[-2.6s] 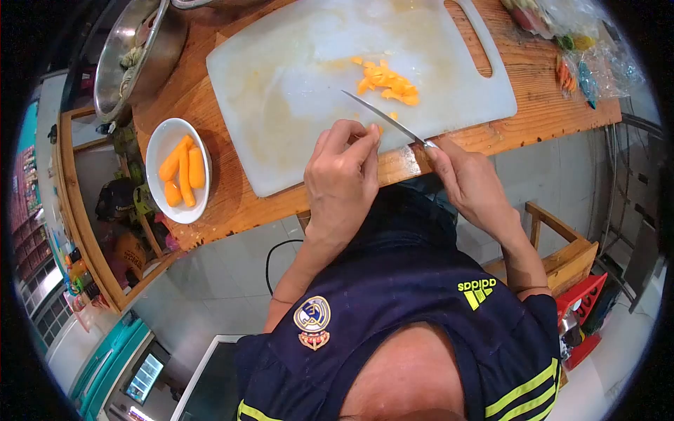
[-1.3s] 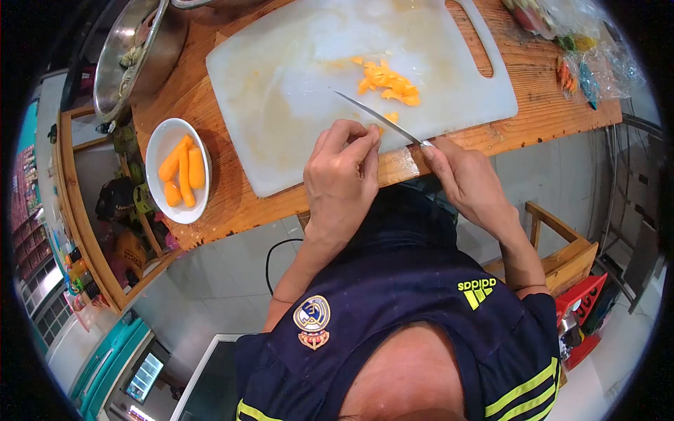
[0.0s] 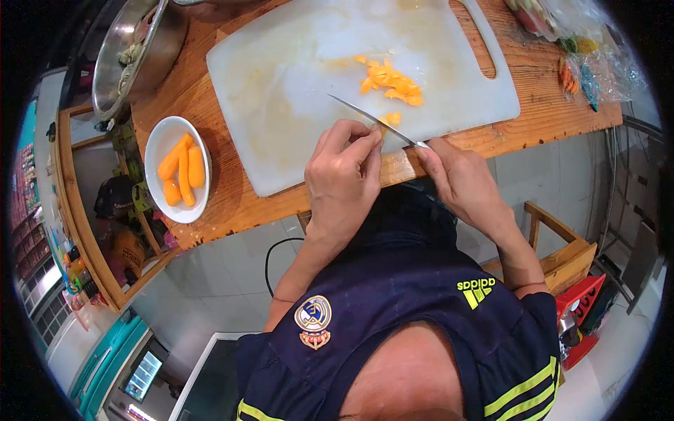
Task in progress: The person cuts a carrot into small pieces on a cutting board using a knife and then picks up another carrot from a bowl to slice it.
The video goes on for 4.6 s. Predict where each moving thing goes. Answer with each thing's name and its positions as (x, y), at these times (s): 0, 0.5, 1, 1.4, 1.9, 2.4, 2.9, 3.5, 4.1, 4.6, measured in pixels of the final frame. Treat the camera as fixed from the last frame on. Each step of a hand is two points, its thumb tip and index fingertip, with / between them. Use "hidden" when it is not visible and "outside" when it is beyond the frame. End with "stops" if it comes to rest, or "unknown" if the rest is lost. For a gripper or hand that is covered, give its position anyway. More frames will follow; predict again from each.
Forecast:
kitchen knife: (395, 132) (393, 133) (403, 146) (407, 145) (415, 139) (425, 125) (415, 129) (417, 134) (417, 131) (402, 124)
peeled carrot piece: (377, 132) (376, 132) (355, 156) (352, 147) (370, 139) (355, 139) (379, 117) stops
left hand: (374, 141)/(375, 131) (376, 141)/(376, 133) (357, 153)/(359, 136) (358, 146)/(356, 130) (373, 136)/(373, 120) (358, 141)/(356, 125) (378, 124)/(379, 112) stops
right hand: (417, 153)/(431, 161) (417, 154)/(427, 160) (429, 163)/(442, 167) (432, 164)/(445, 170) (440, 160)/(449, 166) (448, 146)/(457, 157) (443, 149)/(449, 159) (446, 157)/(454, 169) (442, 152)/(451, 163) (423, 145)/(436, 158)

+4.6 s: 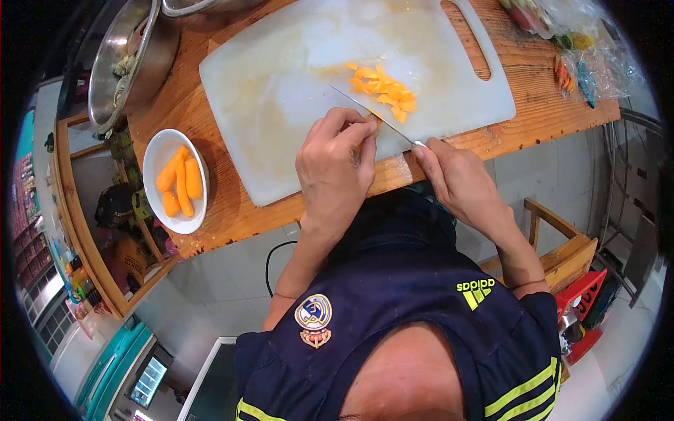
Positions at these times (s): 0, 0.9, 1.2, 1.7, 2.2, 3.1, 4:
kitchen knife: (396, 131) (400, 130) (410, 140) (403, 137) (411, 139) (411, 141) (420, 149)
right hand: (417, 151)/(431, 163) (425, 150)/(436, 166) (436, 160)/(446, 176) (428, 159)/(436, 170) (438, 159)/(445, 173) (438, 162)/(446, 176) (447, 170)/(456, 189)

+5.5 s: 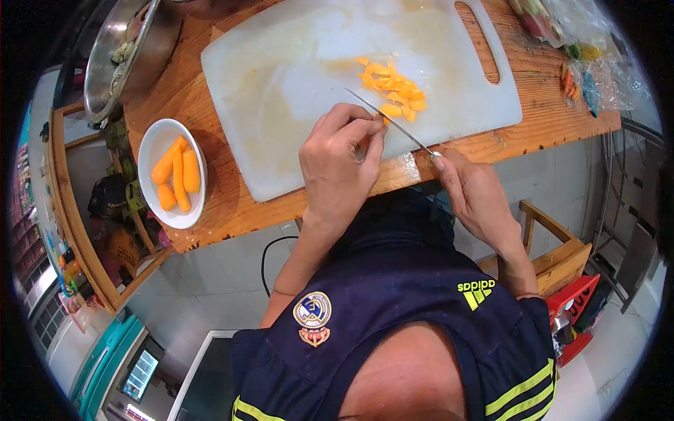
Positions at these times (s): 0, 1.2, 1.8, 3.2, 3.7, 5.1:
kitchen knife: (410, 136) (405, 129) (404, 135) (430, 124) (485, 153) (453, 159)
peeled carrot piece: (381, 121) (382, 122) (380, 121) (383, 133) (368, 141) (356, 137)
left hand: (377, 127)/(375, 121) (380, 128)/(378, 120) (377, 127)/(375, 121) (397, 154)/(429, 113) (379, 124)/(389, 96) (358, 141)/(356, 127)
right hand: (437, 160)/(442, 173) (429, 149)/(440, 166) (426, 156)/(436, 170) (447, 156)/(462, 150) (492, 196)/(498, 193) (480, 190)/(471, 160)

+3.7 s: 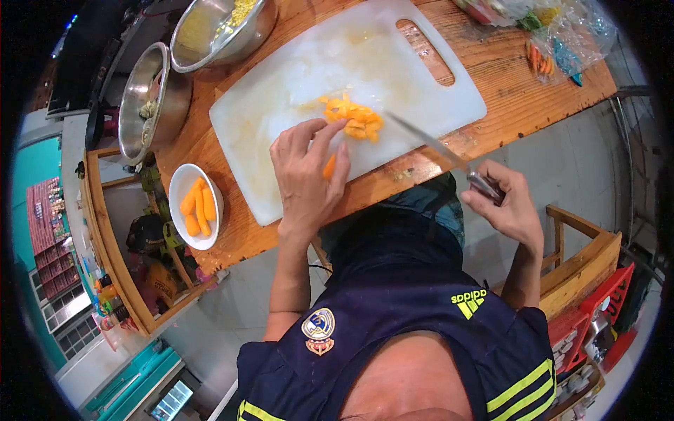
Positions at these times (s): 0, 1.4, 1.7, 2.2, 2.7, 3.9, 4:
kitchen knife: (448, 154) (412, 166) (407, 164) (406, 151) (367, 159) (387, 165) (386, 166)
peeled carrot piece: (330, 165) (326, 164) (328, 164) (330, 164) (333, 153) stops
left hand: (339, 149)/(340, 125) (330, 167)/(323, 156) (333, 167)/(326, 157) (333, 171)/(328, 159) (338, 163)/(335, 151) stops
right hand: (462, 194)/(472, 191) (444, 190)/(428, 164) (441, 189)/(428, 165) (432, 176)/(422, 153) (410, 179)/(378, 158) (408, 178)/(425, 188) (408, 180)/(425, 190)

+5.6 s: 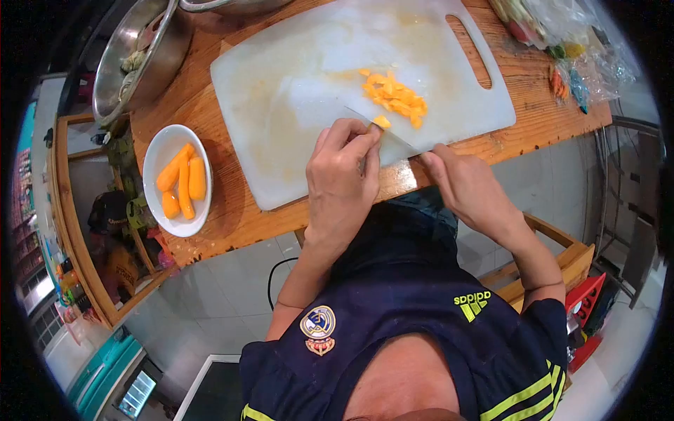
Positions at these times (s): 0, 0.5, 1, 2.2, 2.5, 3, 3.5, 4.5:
kitchen knife: (406, 145) (411, 148) (419, 152) (404, 141) (413, 149) (404, 142) (412, 149) (393, 139)
right hand: (425, 156)/(436, 166) (429, 162)/(439, 175) (441, 163)/(448, 175) (422, 150)/(433, 164) (435, 162)/(438, 173) (423, 151)/(436, 167) (430, 161)/(436, 171) (411, 154)/(423, 169)

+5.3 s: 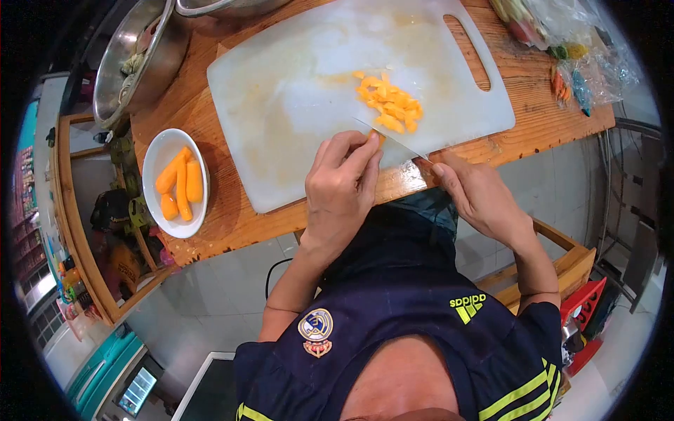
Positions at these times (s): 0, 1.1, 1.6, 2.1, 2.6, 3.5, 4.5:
right hand: (436, 167)/(445, 177) (450, 169)/(456, 178) (425, 157)/(436, 169) (440, 166)/(448, 178) (440, 161)/(448, 177) (441, 166)/(447, 177) (435, 166)/(445, 177)

